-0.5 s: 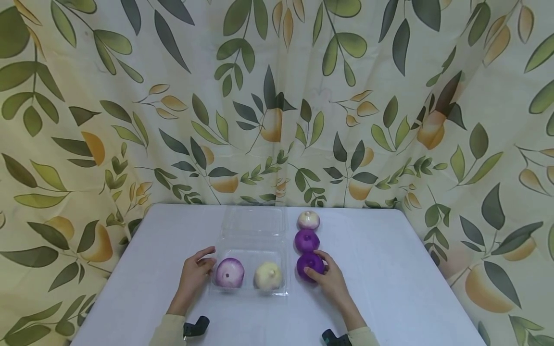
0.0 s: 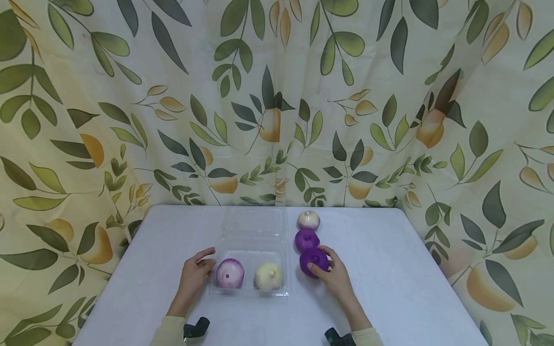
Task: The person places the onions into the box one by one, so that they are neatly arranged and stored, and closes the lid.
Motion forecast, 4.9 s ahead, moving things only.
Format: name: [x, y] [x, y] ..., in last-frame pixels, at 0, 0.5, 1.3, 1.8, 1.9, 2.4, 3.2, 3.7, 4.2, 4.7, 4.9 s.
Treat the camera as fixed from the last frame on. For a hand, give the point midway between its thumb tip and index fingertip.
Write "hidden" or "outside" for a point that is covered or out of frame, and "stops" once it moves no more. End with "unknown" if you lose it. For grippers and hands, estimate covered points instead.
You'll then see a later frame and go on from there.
dark purple onion: [313, 262] [311, 260] [298, 263] [290, 262] [289, 259] [276, 249] [254, 247] [246, 245] [242, 244] stops
right hand: [323, 255] [320, 253] [307, 256] [300, 255] [299, 253] [285, 243] [263, 240] [254, 239] [249, 239] stops

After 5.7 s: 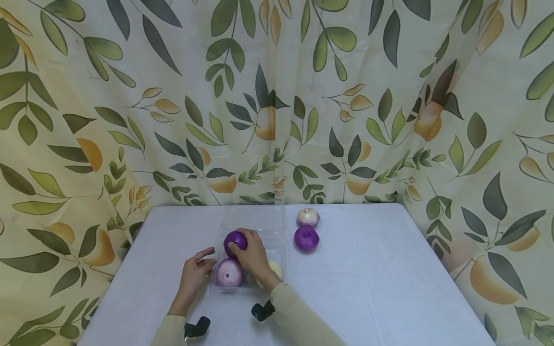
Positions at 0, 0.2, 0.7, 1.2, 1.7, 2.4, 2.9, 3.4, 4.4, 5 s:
right hand: [243, 236] [243, 238] [244, 244] [249, 241] [259, 241] [275, 239] [288, 238] [303, 236] [321, 235] [321, 233]

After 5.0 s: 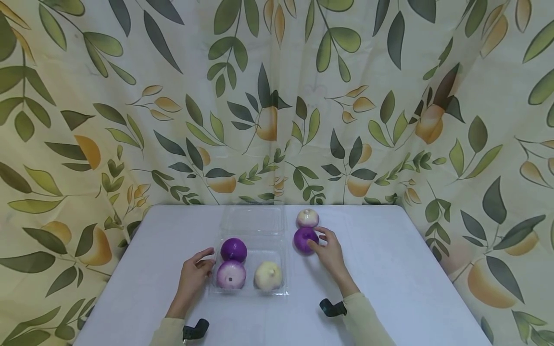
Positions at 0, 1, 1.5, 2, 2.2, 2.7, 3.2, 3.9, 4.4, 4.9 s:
dark purple onion: [306, 240] [305, 240] [304, 242] [308, 238] [309, 237] [308, 236] [305, 237] [295, 246] [288, 249] [279, 251]
right hand: [321, 234] [314, 234] [313, 236] [318, 232] [319, 231] [318, 230] [313, 232] [303, 241] [296, 244] [287, 247]

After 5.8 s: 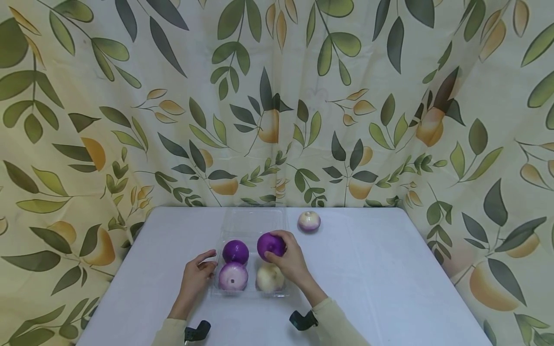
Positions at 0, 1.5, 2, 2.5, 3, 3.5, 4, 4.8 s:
right hand: [278, 244] [272, 246] [273, 251] [275, 251] [279, 246] [286, 240] [295, 231] [309, 224]

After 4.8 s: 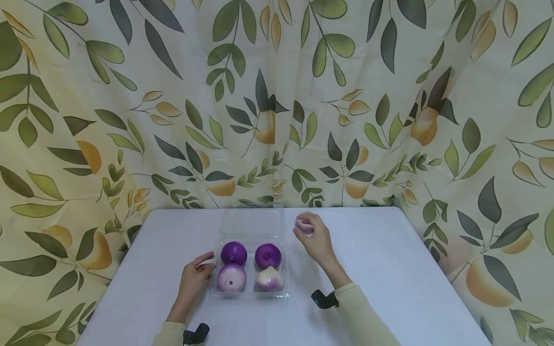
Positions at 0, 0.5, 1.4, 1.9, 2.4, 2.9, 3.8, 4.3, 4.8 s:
right hand: [306, 224] [312, 221] [320, 222] [322, 220] [322, 217] [321, 215] [317, 216] stops

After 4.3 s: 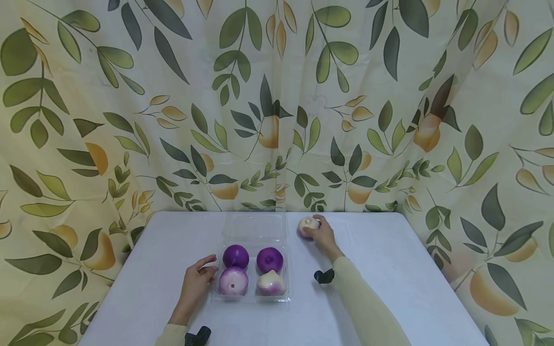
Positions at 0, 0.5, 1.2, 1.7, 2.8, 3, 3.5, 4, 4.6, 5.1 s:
white onion with purple tinge: [309, 227] [307, 227] [308, 231] [309, 232] [308, 233] [309, 232] [308, 233] [306, 236] [300, 240] [298, 243]
right hand: [319, 222] [317, 223] [318, 225] [318, 227] [318, 227] [317, 227] [318, 228] [315, 230] [310, 235] [307, 238]

